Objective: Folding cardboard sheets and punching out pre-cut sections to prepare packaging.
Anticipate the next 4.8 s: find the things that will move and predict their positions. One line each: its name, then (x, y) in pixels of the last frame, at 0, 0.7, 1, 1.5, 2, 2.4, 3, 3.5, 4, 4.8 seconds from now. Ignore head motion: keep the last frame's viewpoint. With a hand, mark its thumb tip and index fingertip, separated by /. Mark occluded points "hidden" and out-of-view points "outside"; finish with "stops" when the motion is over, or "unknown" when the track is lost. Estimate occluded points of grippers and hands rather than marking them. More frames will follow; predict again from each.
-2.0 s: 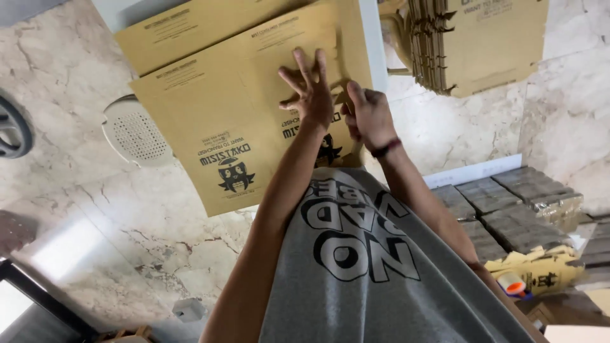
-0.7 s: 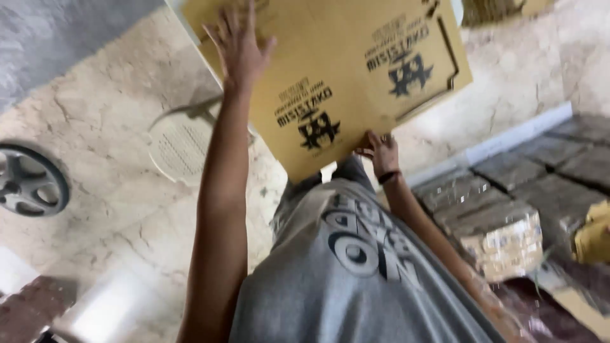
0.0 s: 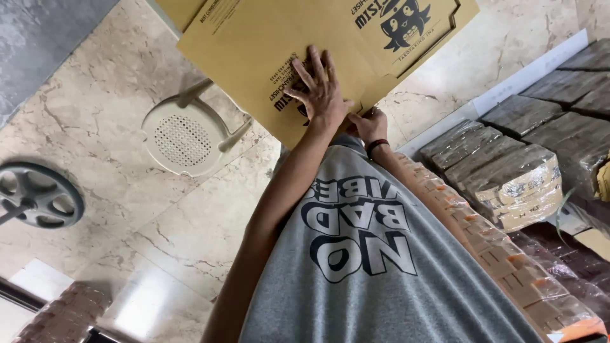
printed die-cut cardboard sheet: (324, 40) (324, 35) (330, 24) (333, 53) (329, 63) (330, 60) (324, 24) outside outside (310, 3)
left hand: (356, 105)/(323, 51) (349, 93)/(321, 44) (336, 86)/(308, 26) (318, 94)/(306, 44) (292, 114)/(297, 68) (328, 111)/(296, 70) (282, 132)/(288, 137) (290, 106)/(290, 106) (249, 100)/(276, 101) (258, 84)/(268, 95)
right hand: (348, 115)/(353, 112) (370, 92)/(358, 101) (362, 92)/(354, 93) (380, 96)/(376, 103) (307, 146)/(322, 161) (308, 144)/(300, 145) (301, 154)/(316, 159) (280, 109)/(309, 103) (250, 86)/(280, 94) (258, 88)/(284, 82)

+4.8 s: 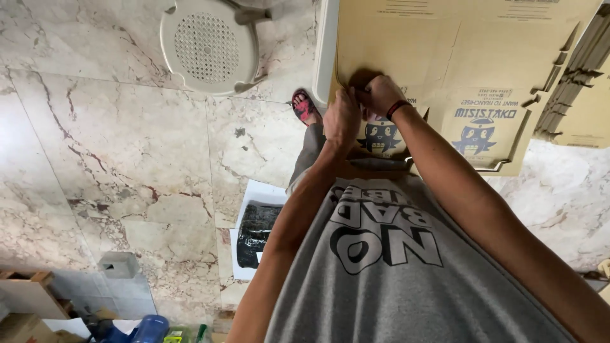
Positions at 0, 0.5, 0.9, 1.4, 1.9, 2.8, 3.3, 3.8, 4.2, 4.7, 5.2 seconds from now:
printed die-cut cardboard sheet: (448, 81) (453, 73) (459, 79) (452, 87) (437, 92) (444, 83) (446, 79) (451, 82) (441, 82) (447, 85) (450, 76)
left hand: (354, 91)/(349, 103) (341, 66)/(352, 87) (356, 70)/(369, 82) (349, 90)/(356, 103) (359, 154)/(365, 150) (416, 84)/(426, 31) (411, 87)/(425, 32) (393, 76)/(430, 31) (442, 105)/(409, 104) (475, 105)/(449, 106) (445, 94)/(449, 108)
right hand: (348, 91)/(372, 107) (337, 86)/(366, 106) (340, 75)/(354, 78) (363, 69)/(385, 92) (426, 131)/(438, 145) (446, 113)/(430, 124) (448, 100)/(437, 114) (469, 104)/(454, 118) (430, 122)/(433, 125) (445, 92)/(459, 111) (459, 89)/(469, 113)

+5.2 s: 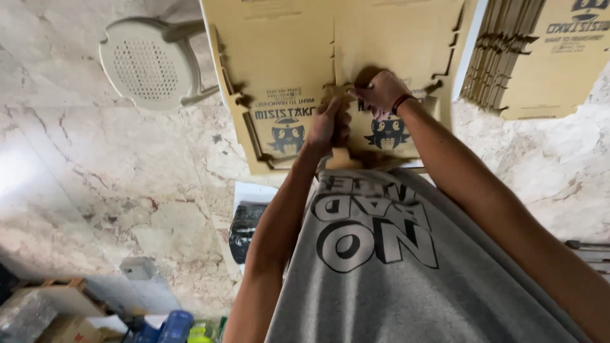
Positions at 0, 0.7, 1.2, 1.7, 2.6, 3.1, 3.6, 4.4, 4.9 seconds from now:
printed die-cut cardboard sheet: (338, 76) (338, 64) (339, 68) (340, 71) (347, 128) (480, 164) (349, 94) (334, 65) (337, 69)
left hand: (338, 95)/(346, 108) (343, 93)/(354, 96) (338, 89)/(350, 120) (341, 134)/(337, 128) (387, 64)/(389, 30) (376, 147)/(399, 113) (301, 160)/(299, 147) (239, 146)/(229, 135) (420, 132)/(419, 83)
right hand: (349, 89)/(365, 111) (347, 77)/(354, 84) (342, 79)/(360, 95) (358, 77)/(366, 100) (365, 170)/(356, 168) (510, 229)/(495, 220) (326, 40)/outside (422, 141)/(422, 136) (422, 144)/(420, 142)

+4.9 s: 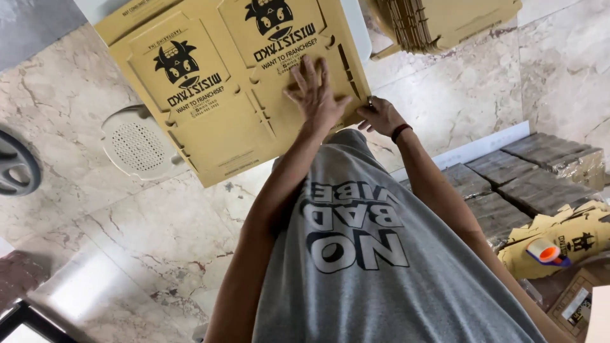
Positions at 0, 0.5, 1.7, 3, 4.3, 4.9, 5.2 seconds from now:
printed die-cut cardboard sheet: (246, 81) (250, 82) (239, 78) (242, 79) (245, 93) (249, 97) (251, 99)
left hand: (353, 102)/(318, 60) (353, 100)/(323, 58) (325, 111)/(333, 64) (331, 110)/(336, 63) (276, 113)/(319, 107) (275, 116)/(316, 102) (283, 111)/(320, 100)
right hand: (359, 112)/(359, 111) (362, 110)/(362, 115) (352, 115)/(352, 114) (364, 93)/(373, 106) (276, 149)/(275, 153) (283, 138)/(280, 151) (296, 134)/(288, 140)

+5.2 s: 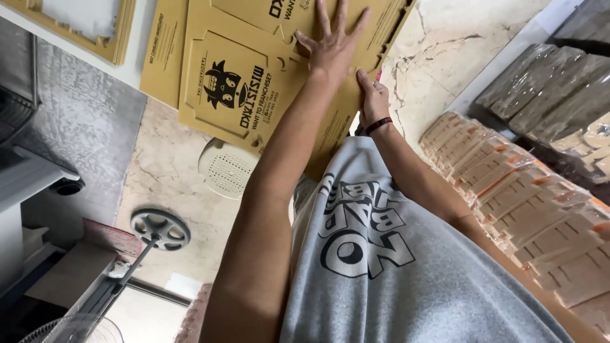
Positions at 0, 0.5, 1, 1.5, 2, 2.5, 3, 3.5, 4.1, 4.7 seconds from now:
printed die-cut cardboard sheet: (294, 62) (292, 70) (291, 45) (287, 33) (287, 28) (279, 38) (275, 51) (281, 53) (279, 49) (270, 50)
left hand: (333, 53)/(369, 9) (347, 60)/(372, 10) (341, 49)/(367, 9) (412, 12)/outside outside outside outside outside outside outside
right hand: (360, 70)/(355, 82) (361, 69)/(367, 95) (366, 68)/(374, 84) outside outside outside outside outside/(379, 2) outside outside

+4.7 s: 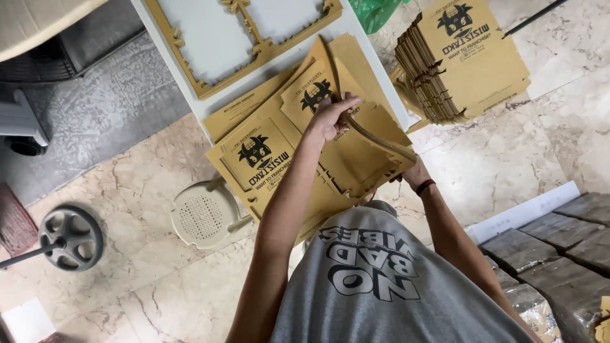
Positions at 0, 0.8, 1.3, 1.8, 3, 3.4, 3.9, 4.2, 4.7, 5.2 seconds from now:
printed die-cut cardboard sheet: (300, 148) (303, 156) (298, 152) (304, 144) (304, 144) (304, 144) (311, 147) (312, 147) (314, 156) (309, 164)
printed cardboard box blank: (355, 133) (524, 114) (425, 138) (431, 104) (469, 53) (478, 47) (478, 47) (478, 47) (478, 47) hidden
left hand: (362, 99)/(353, 102) (376, 88)/(343, 94) (324, 130)/(333, 127) (364, 88)/(344, 73) (442, 17)/(428, 5) (381, 129)/(366, 113) (274, 239)/(262, 231) (276, 236)/(266, 227) (271, 237)/(257, 227) (333, 197)/(301, 168)
right hand: (391, 158)/(390, 159) (535, 131)/(540, 138) (483, 153)/(495, 156) (499, 125)/(499, 126) (518, 75)/(526, 66) (475, 102)/(489, 87) (413, 160)/(416, 153) (414, 157)/(430, 158) (344, 193)/(340, 194) (328, 206)/(329, 210)

